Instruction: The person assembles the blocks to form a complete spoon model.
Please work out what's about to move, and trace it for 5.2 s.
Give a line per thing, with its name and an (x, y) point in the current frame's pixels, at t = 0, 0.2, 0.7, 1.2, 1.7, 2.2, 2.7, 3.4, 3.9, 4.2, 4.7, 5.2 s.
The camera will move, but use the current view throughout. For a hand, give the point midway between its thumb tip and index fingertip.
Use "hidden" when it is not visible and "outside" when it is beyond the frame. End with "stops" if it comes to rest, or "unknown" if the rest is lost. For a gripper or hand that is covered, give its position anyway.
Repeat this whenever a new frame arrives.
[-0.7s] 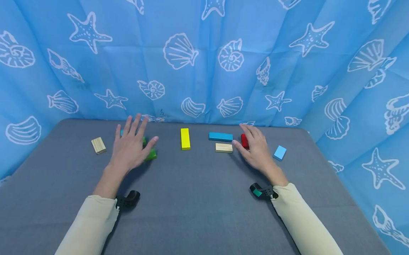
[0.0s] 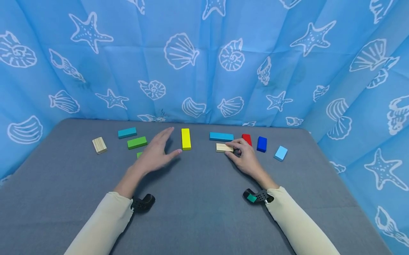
long yellow block: (186, 139) (186, 139) (186, 138) (196, 149) (197, 164) (199, 166) stops
natural wood block: (224, 148) (224, 148) (224, 148) (224, 148) (224, 148) (224, 148) (224, 148) (224, 148) (224, 148) (224, 148) (221, 149) (201, 147)
left hand: (180, 139) (187, 138) (190, 140) (199, 149) (203, 164) (203, 166) (204, 167) (201, 164) (200, 165) unknown
right hand: (229, 149) (230, 149) (230, 149) (230, 148) (230, 148) (230, 149) (230, 149) (230, 149) (230, 149) (230, 149) (226, 149) (206, 147)

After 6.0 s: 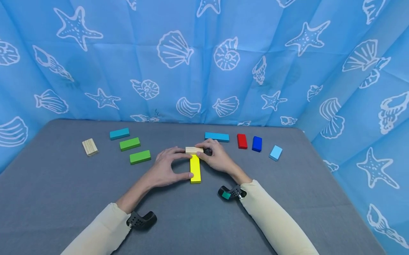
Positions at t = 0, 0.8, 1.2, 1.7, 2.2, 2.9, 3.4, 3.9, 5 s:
light blue block: (275, 152) (275, 152) (275, 152) (275, 152) (275, 152) (276, 152) (276, 152) (276, 152) (254, 151)
right hand: (200, 150) (203, 147) (225, 143) (260, 142) (275, 146) (275, 150) (275, 150) (276, 150) (257, 151)

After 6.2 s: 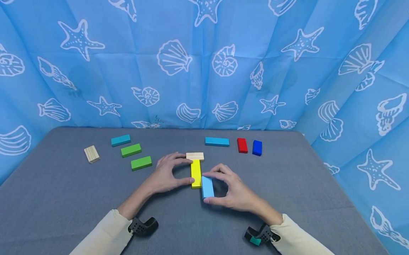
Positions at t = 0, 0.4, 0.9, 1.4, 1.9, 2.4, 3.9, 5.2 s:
light blue block: (207, 188) (203, 194) (199, 199) stops
right hand: (207, 187) (203, 193) (199, 199) (198, 199) (198, 199) (198, 199) (244, 153) (262, 146)

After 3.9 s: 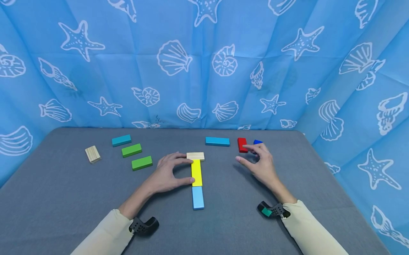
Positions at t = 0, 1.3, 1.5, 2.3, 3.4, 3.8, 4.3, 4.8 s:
dark blue block: (258, 142) (258, 142) (258, 142) (258, 148) (237, 153) (224, 167) (214, 187) (206, 200)
right hand: (244, 153) (262, 146) (262, 146) (262, 149) (240, 153) (225, 167) (214, 186) (206, 201)

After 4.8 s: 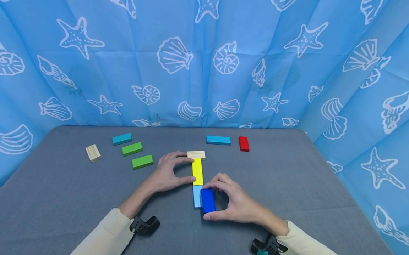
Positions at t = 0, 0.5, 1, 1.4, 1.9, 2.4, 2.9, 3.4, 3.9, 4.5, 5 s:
dark blue block: (208, 201) (204, 213) (202, 216) (201, 219) stops
right hand: (207, 200) (203, 212) (201, 216) (201, 218) (200, 220) (199, 222) (199, 222) (199, 223) (199, 222) (206, 198) (218, 164)

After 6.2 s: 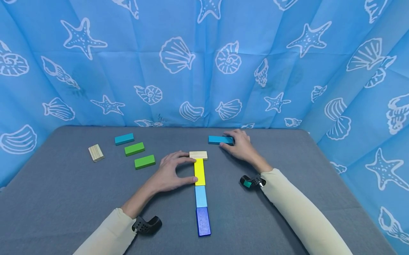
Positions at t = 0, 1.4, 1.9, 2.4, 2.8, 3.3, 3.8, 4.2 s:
long teal block: (221, 140) (198, 147) stops
right hand: (226, 138) (203, 147) (203, 147) (204, 145) (216, 139) (238, 133) (249, 135) (250, 138)

